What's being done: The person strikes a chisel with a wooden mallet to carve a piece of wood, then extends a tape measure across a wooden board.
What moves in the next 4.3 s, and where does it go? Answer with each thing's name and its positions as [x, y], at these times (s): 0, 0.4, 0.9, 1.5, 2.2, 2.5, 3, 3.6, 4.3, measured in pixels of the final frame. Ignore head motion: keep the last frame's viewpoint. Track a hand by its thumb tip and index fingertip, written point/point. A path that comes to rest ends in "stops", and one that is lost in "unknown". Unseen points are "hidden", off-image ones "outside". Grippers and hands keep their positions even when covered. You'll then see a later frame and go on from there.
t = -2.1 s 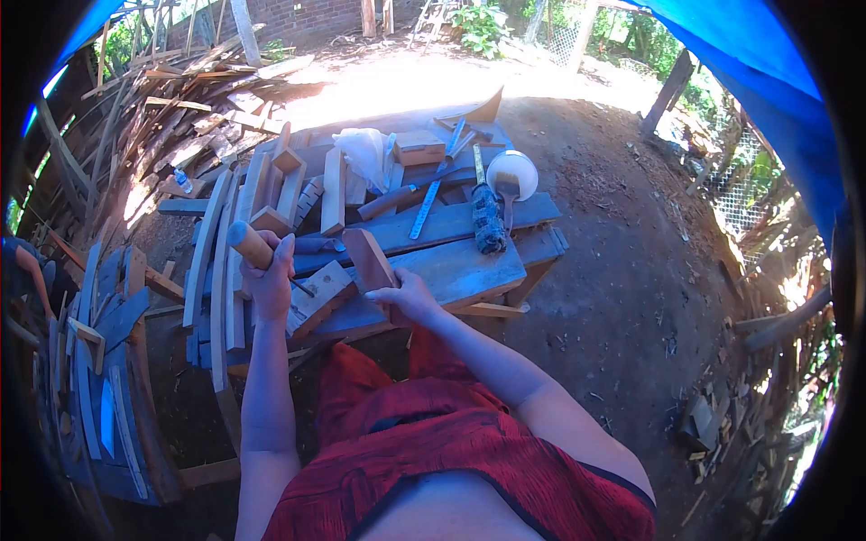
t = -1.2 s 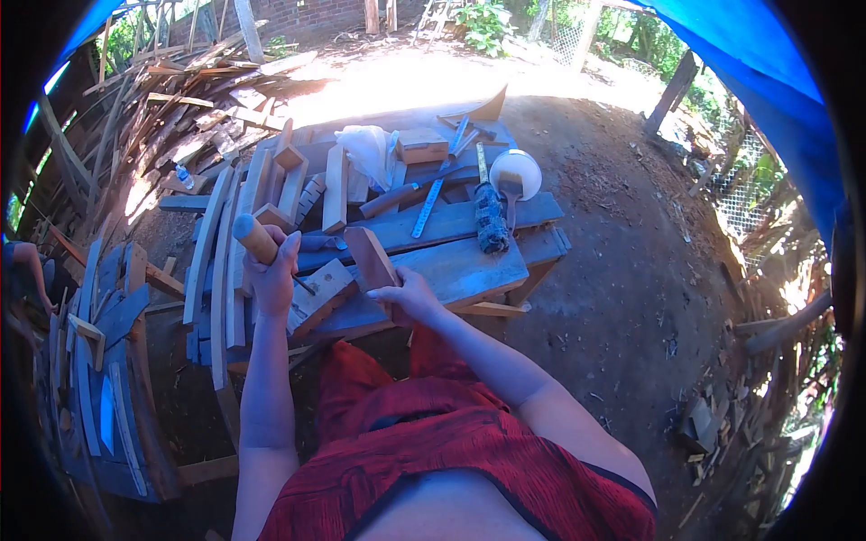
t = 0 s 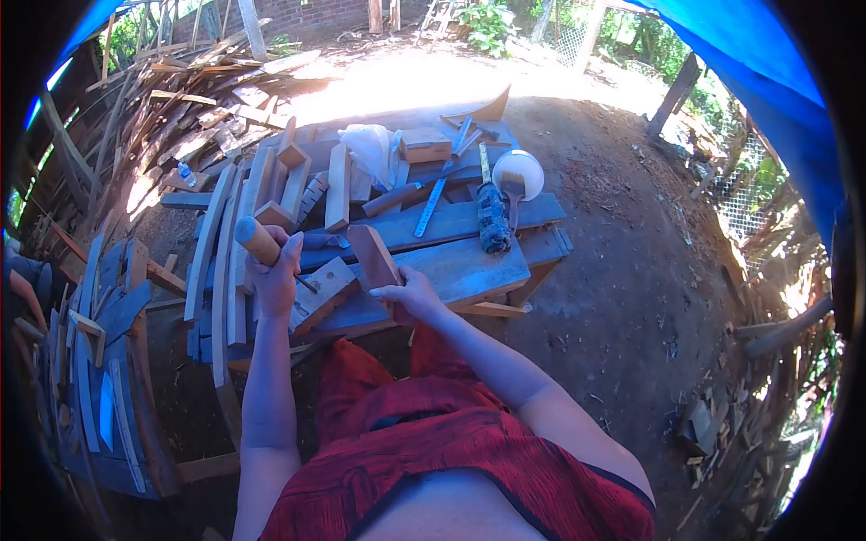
wooden-handled chisel: [273, 254] [276, 255] [282, 256] [287, 249] [308, 243] [309, 243] [312, 242] [307, 243] [237, 267]
rectangular wooden block mallet: [379, 268] [379, 267] [378, 267] [383, 177] [333, 201] [327, 202] [339, 172] [349, 212] [369, 278]
left hand: [298, 238]/[285, 241] [304, 238]/[290, 243] [311, 237]/[299, 244] [319, 237]/[306, 239] [343, 241]/[331, 242] [345, 242]/[331, 239] [347, 244]/[334, 241] [339, 240]/[330, 236] [252, 240]/[247, 246]
right hand: [376, 291]/[386, 280] [376, 291]/[386, 280] [377, 292]/[386, 281] [371, 234]/[395, 212] [375, 266]/[387, 201] [362, 265]/[380, 195] [363, 247]/[387, 183] [368, 270]/[381, 222] [365, 295]/[373, 286]

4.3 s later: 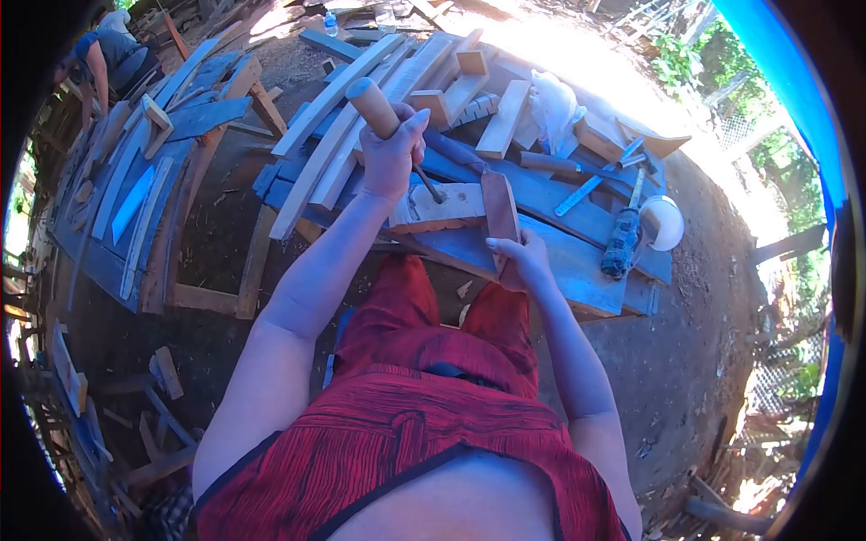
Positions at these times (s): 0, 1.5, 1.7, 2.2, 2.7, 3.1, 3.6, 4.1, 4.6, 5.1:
wooden-handled chisel: [394, 135] [432, 130] [459, 140] [472, 144] [481, 142] [459, 143] [399, 137] [424, 127] [393, 105] [395, 121]
rectangular wooden block mallet: [503, 226] [543, 168] [652, 77] [565, 96] [565, 108] [553, 117] [500, 212] stops
left hand: [430, 118]/[419, 121] [469, 119]/[454, 127] [495, 140]/[482, 134] [508, 152]/[502, 144] [512, 148]/[500, 145] [493, 140]/[480, 138] [417, 105]/[405, 115] [429, 102]/[432, 110] [420, 85]/[403, 81] [421, 94]/[402, 98]
right hand: [492, 241]/[498, 235] [526, 210]/[543, 202] [588, 156]/[608, 121] [571, 167]/[612, 118] [565, 192]/[609, 140] [542, 197]/[574, 162] [488, 237]/[504, 220] [497, 234]/[501, 224] stops

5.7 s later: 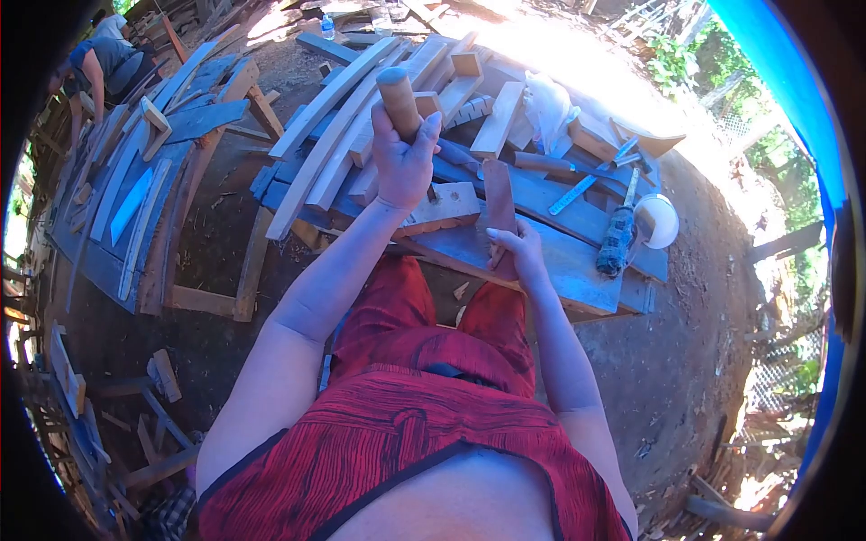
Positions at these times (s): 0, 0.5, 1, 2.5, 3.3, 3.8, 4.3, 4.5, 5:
wooden-handled chisel: [410, 130] [419, 132] [431, 134] [445, 148] [404, 131] [423, 134] [440, 148] [458, 143] [468, 147]
rectangular wooden block mallet: [501, 214] [514, 187] [436, 31] [503, 98] [497, 212] [500, 211] [503, 212] [505, 212] [516, 215]
left hand: [438, 118]/[410, 106] [444, 128]/[418, 116] [455, 132]/[432, 115] [469, 144]/[447, 118] [419, 113]/[398, 96] [450, 113]/[437, 115] [472, 141]/[460, 135] [485, 153]/[479, 143] [496, 160]/[487, 149]
right hand: [492, 231]/[495, 227] [501, 212]/[524, 195] [471, 115]/[511, 61] [507, 182]/[545, 144] [488, 235]/[496, 227] [492, 234]/[497, 227] [495, 234]/[500, 227] [496, 235]/[501, 227] [503, 234]/[517, 226]

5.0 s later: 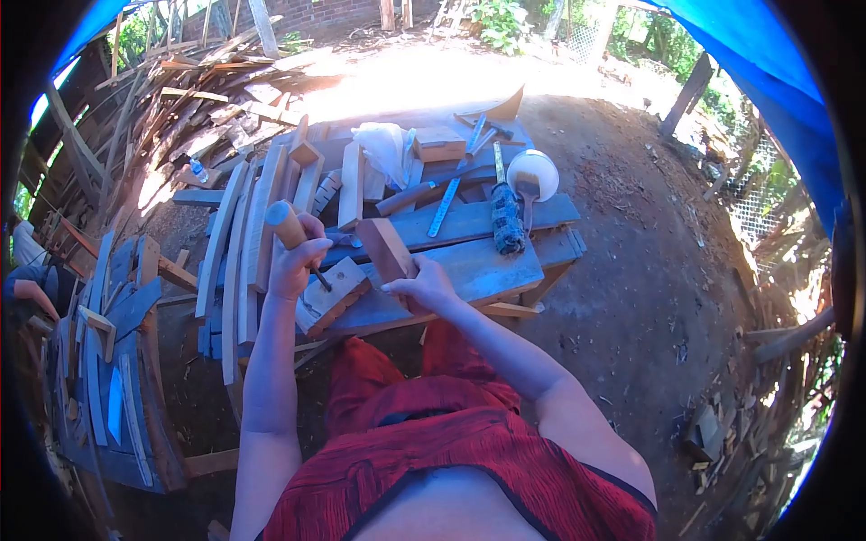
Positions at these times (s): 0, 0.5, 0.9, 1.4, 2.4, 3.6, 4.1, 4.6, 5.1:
wooden-handled chisel: [299, 245] [306, 250] [314, 252] [320, 253] [301, 257] [278, 254] stops
rectangular wooden block mallet: [391, 261] [345, 217] [341, 211] [350, 175] [385, 274] [394, 271] stops
left hand: [324, 241]/[316, 236] [337, 249]/[328, 239] [342, 254]/[335, 244] [349, 262]/[346, 244] [333, 256]/[321, 246] [297, 234]/[292, 237] [292, 236]/[286, 238] [288, 241]/[282, 243] [296, 240]/[289, 243]
right hand: [386, 285]/[401, 267] [364, 278]/[381, 229] [376, 280]/[394, 220] [365, 277]/[389, 209] [388, 300]/[409, 275] [393, 291]/[402, 283] stops

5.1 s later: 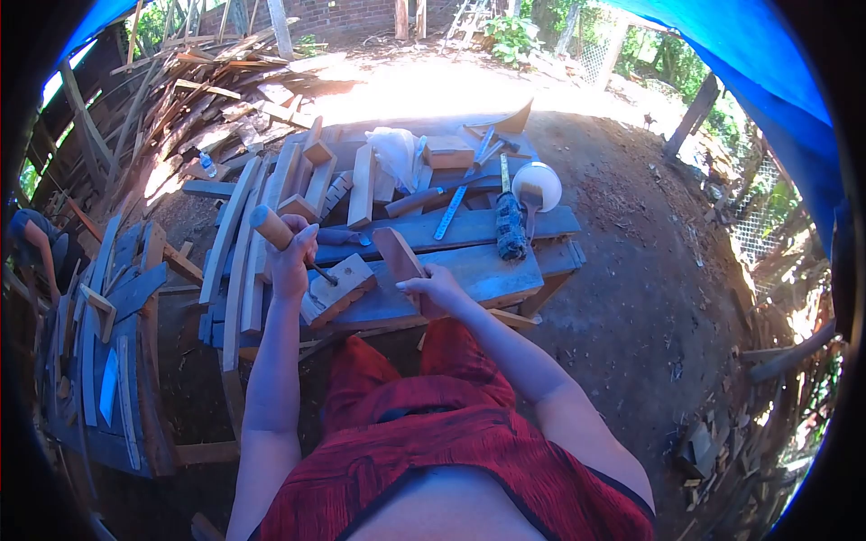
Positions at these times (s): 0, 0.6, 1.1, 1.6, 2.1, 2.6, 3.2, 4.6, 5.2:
wooden-handled chisel: [291, 245] [264, 240] [271, 237] [289, 237] [293, 237] [303, 238] [309, 234] [289, 232] [276, 235]
rectangular wooden block mallet: [405, 266] [406, 268] [405, 270] [404, 268] [279, 198] [287, 185] [314, 117] [388, 271] [389, 271]
left hand: [313, 227]/[305, 230] [274, 208]/[272, 221] [282, 212]/[275, 216] [305, 219]/[289, 220] [312, 221]/[296, 218] [318, 224]/[303, 225] [325, 223]/[310, 221] [310, 216]/[308, 218] [296, 211]/[291, 218]
right hand: [401, 285]/[408, 281] [403, 283]/[409, 280] [402, 283]/[409, 281] [402, 285]/[411, 279] [310, 233]/[319, 174] [308, 224]/[318, 175] [312, 205]/[326, 160] [388, 288]/[396, 284] [389, 287]/[397, 283]

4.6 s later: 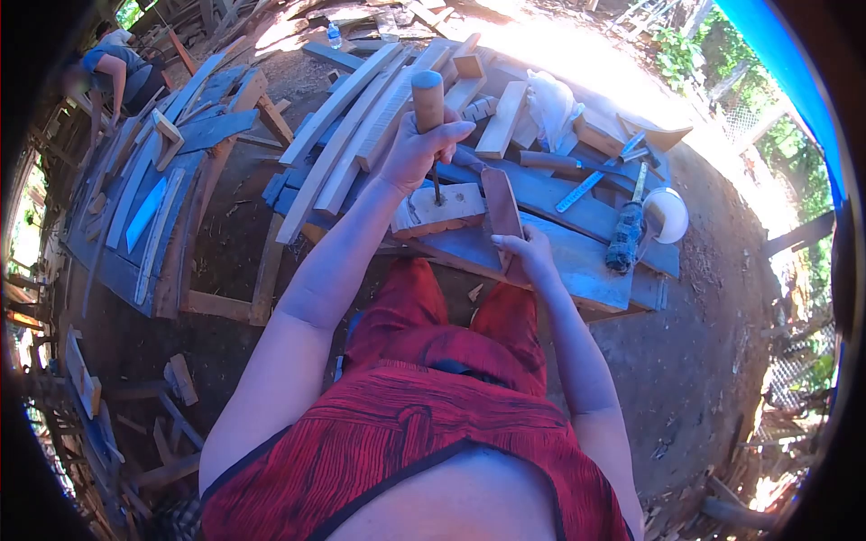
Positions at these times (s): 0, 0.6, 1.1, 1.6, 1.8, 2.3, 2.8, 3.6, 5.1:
wooden-handled chisel: [430, 131] [414, 127] [420, 138] [448, 136] [469, 156] [478, 151] [482, 156] [471, 155] [474, 180]
rectangular wooden block mallet: [503, 219] [504, 220] [506, 220] [598, 127] [514, 108] [539, 119] [604, 113] [556, 165] [518, 235]
left hand: [464, 125]/[459, 126] [451, 112]/[440, 117] [456, 126]/[446, 128] [486, 139]/[473, 141] [506, 161]/[495, 154] [513, 166]/[501, 158] [516, 169]/[505, 161] [506, 167]/[495, 160] [508, 181]/[500, 176]
right hand: [497, 237]/[503, 236] [498, 237]/[504, 235] [499, 237]/[504, 235] [562, 177]/[577, 150] [526, 179]/[567, 126] [548, 200]/[590, 148] [579, 199]/[608, 151] [537, 215]/[556, 192] [510, 249]/[516, 246]

